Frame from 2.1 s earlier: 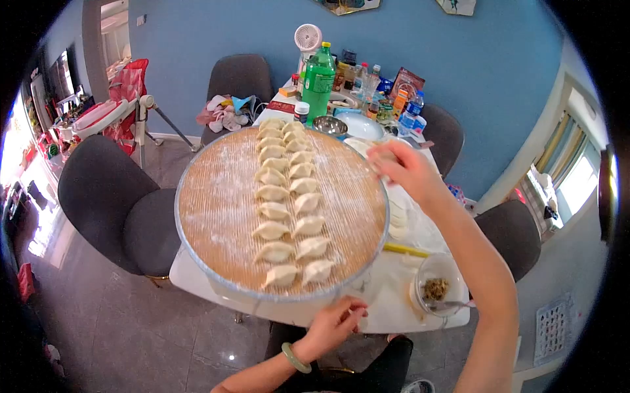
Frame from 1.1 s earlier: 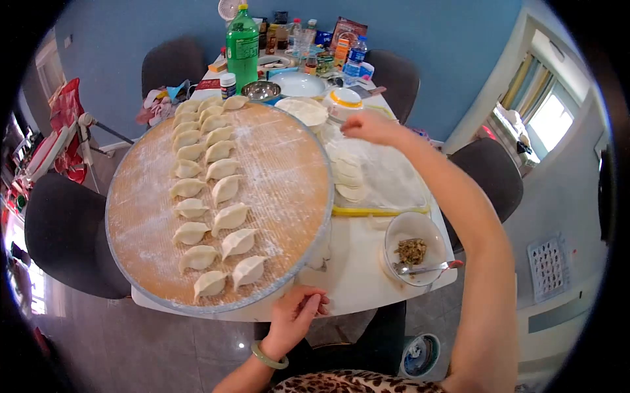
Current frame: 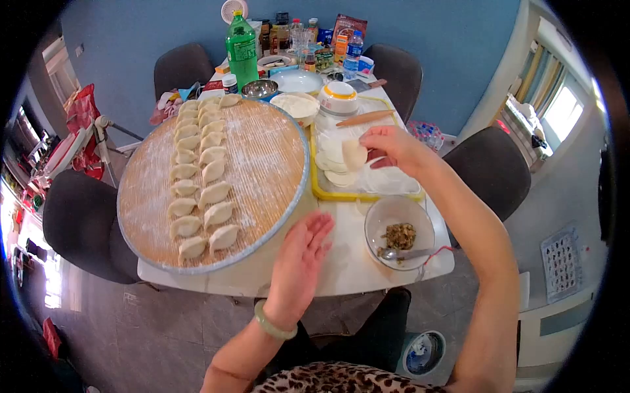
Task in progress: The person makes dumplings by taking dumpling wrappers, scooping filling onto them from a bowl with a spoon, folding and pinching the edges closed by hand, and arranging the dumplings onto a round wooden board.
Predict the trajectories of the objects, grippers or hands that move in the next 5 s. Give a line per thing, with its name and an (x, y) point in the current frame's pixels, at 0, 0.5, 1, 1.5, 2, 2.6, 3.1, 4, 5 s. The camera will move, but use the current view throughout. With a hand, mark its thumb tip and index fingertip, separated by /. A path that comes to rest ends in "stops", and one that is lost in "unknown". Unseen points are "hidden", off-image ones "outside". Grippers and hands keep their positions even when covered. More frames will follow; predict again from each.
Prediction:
round dumpling wrapper: (353, 154) (326, 284) (350, 314) (358, 307) (363, 297) (368, 294) (366, 289) (373, 286) (366, 283)
metal spoon with red tassel: (411, 253) (411, 253) (411, 258) (419, 245) (410, 249) (421, 241) (415, 252) (414, 269) (398, 251)
left hand: (296, 212)/(315, 207) (302, 250)/(324, 238) (333, 283)/(350, 278) (347, 273)/(364, 275) (352, 263)/(370, 273) (359, 262)/(375, 267) (355, 257)/(370, 257) (356, 254)/(375, 251) (348, 250)/(372, 254)
right hand: (350, 127)/(346, 130) (498, 186)/(487, 179) (433, 232)/(427, 223) (424, 241)/(418, 234) (421, 257)/(417, 247) (433, 247)/(424, 238) (424, 261)/(419, 250) (435, 262)/(424, 259) (418, 256)/(409, 246)

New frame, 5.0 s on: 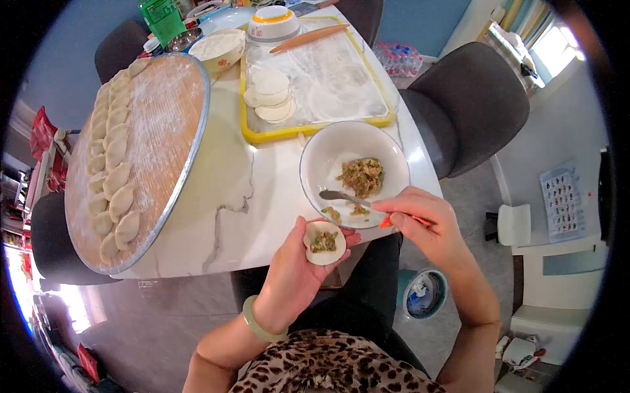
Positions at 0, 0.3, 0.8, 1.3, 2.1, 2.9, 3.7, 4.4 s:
round dumpling wrapper: (324, 243) (320, 241) (321, 244) (324, 243) (338, 244) (346, 246) (335, 271) (338, 264)
metal spoon with red tassel: (358, 201) (361, 212) (389, 210) (375, 201) (387, 202) (379, 245) (368, 288) (369, 297)
left hand: (292, 203)/(328, 203) (288, 201)/(324, 203) (291, 204)/(324, 206) (294, 204)/(325, 201) (307, 202)/(338, 200) (315, 205)/(350, 201) (291, 234)/(334, 230) (280, 232)/(334, 215)
right hand: (389, 205)/(374, 192) (396, 228)/(379, 212) (411, 230)/(399, 215) (404, 222)/(389, 207) (413, 215)/(402, 202) (411, 254)/(397, 244) (386, 298)/(376, 290) (402, 293)/(388, 286)

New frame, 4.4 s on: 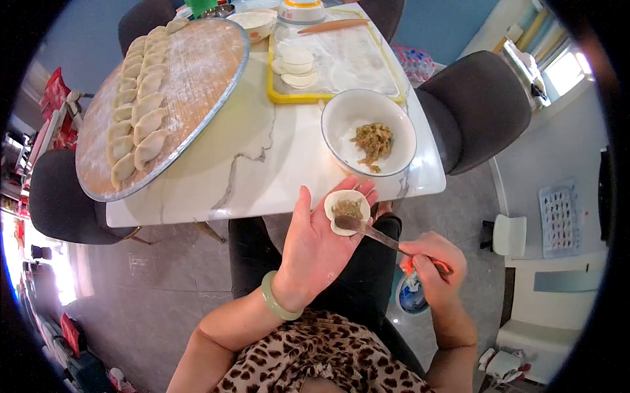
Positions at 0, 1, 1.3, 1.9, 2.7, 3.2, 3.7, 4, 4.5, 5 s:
round dumpling wrapper: (346, 211) (343, 218) (341, 218) (363, 250) (357, 296) (353, 294) (358, 276) (350, 267) (348, 262) (345, 259)
metal spoon with red tassel: (379, 237) (396, 209) (392, 156) (380, 149) stops
left hand: (295, 173)/(346, 163) (299, 174)/(347, 170) (298, 173)/(345, 171) (321, 204)/(372, 205) (360, 297)/(378, 254) (360, 292)/(369, 221) (358, 272)/(366, 249) (356, 269)/(362, 248) (351, 260)/(359, 248) (344, 254)/(352, 248)
right hand: (409, 243)/(396, 232) (434, 193)/(421, 190) (411, 136)/(403, 132) (372, 252)/(373, 248) (367, 281)/(371, 262) (364, 280)/(362, 268) (358, 275)/(346, 229) (352, 266)/(337, 234) (344, 265)/(327, 226) (336, 252)/(326, 228)

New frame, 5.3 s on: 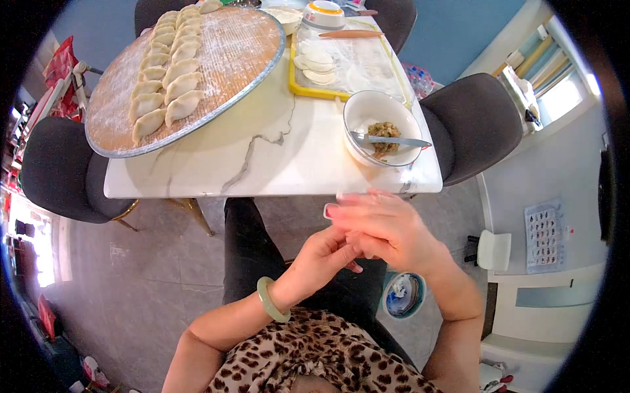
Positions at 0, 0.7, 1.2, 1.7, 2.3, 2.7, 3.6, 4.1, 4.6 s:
round dumpling wrapper: (360, 237) (361, 242) (364, 252) (362, 257) (359, 259) (366, 251) (365, 247) (355, 243) (351, 271)
left hand: (352, 230)/(360, 222) (357, 236)/(352, 212) (362, 246)/(361, 223) (358, 247)/(357, 224) (360, 250)/(358, 226) (362, 242)/(363, 222) (359, 215)/(369, 224) (340, 201)/(351, 214) (344, 229)/(351, 243)
right hand: (345, 232)/(336, 199) (361, 245)/(368, 202) (371, 243)/(377, 213) (368, 253)/(370, 210) (359, 252)/(358, 212) (370, 248)/(359, 191) (370, 216)/(344, 199) (363, 210)/(341, 198) (354, 237)/(335, 223)

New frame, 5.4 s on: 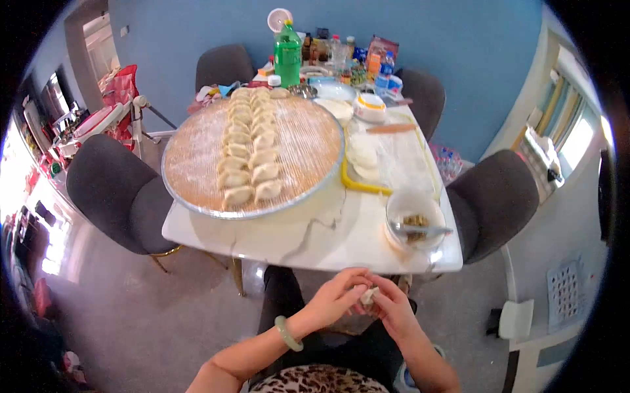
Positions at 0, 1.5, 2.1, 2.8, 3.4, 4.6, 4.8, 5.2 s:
round dumpling wrapper: (369, 296) (278, 97) stops
round dumpling wrapper: hidden (359, 147) (358, 153) (370, 197) (366, 273) (384, 264) stops
metal spoon with red tassel: (421, 230) (421, 230) (421, 230) (421, 230) (418, 234) (435, 227) (433, 232) (437, 227)
left hand: (352, 270)/(357, 257) (313, 237)/(319, 231) (311, 236)/(315, 232) (322, 198)/(343, 195) (351, 242)/(360, 237) (374, 242)/(385, 244) stops
right hand: (366, 278)/(361, 262) (338, 83)/(337, 82) (356, 138)/(354, 135) (366, 176)/(363, 175) (441, 217)/(441, 216) (446, 240)/(441, 228) (446, 239)/(440, 228) (456, 230)/(447, 225)

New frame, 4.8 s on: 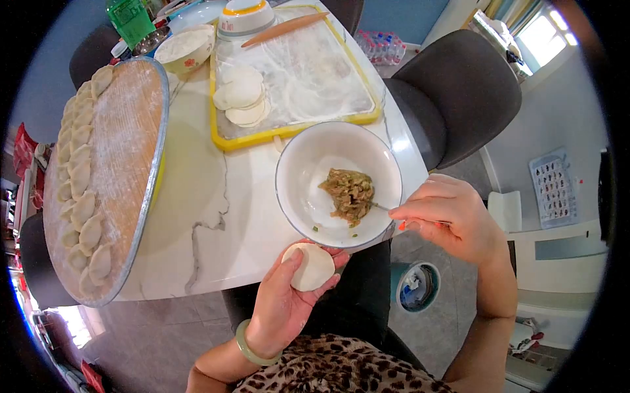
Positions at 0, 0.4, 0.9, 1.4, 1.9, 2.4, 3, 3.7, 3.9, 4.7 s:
round dumpling wrapper: (309, 267) (311, 268) (316, 266) (313, 262) (317, 267) (325, 294) (355, 216) (346, 225) (346, 224) (358, 222)
metal spoon with red tassel: (380, 207) (385, 204) (379, 222) (374, 237) (378, 253) (383, 267) (384, 195) (396, 184) (398, 217) (394, 228)
left hand: (289, 237)/(308, 224) (289, 235)/(309, 224) (289, 231)/(316, 220) (276, 224)/(311, 209) (286, 227)/(317, 218) (269, 230)/(334, 235) (298, 161)/(355, 166) (296, 172)/(353, 174) (291, 169)/(353, 172) (305, 170)/(361, 177)
right hand: (406, 212)/(394, 198) (422, 203)/(405, 193) (407, 207)/(389, 205) (417, 225)/(393, 223) (407, 285)/(395, 272) (428, 303)/(417, 292) (410, 240)/(411, 221) (428, 214)/(425, 198) (439, 231)/(432, 213) (436, 231)/(429, 215)

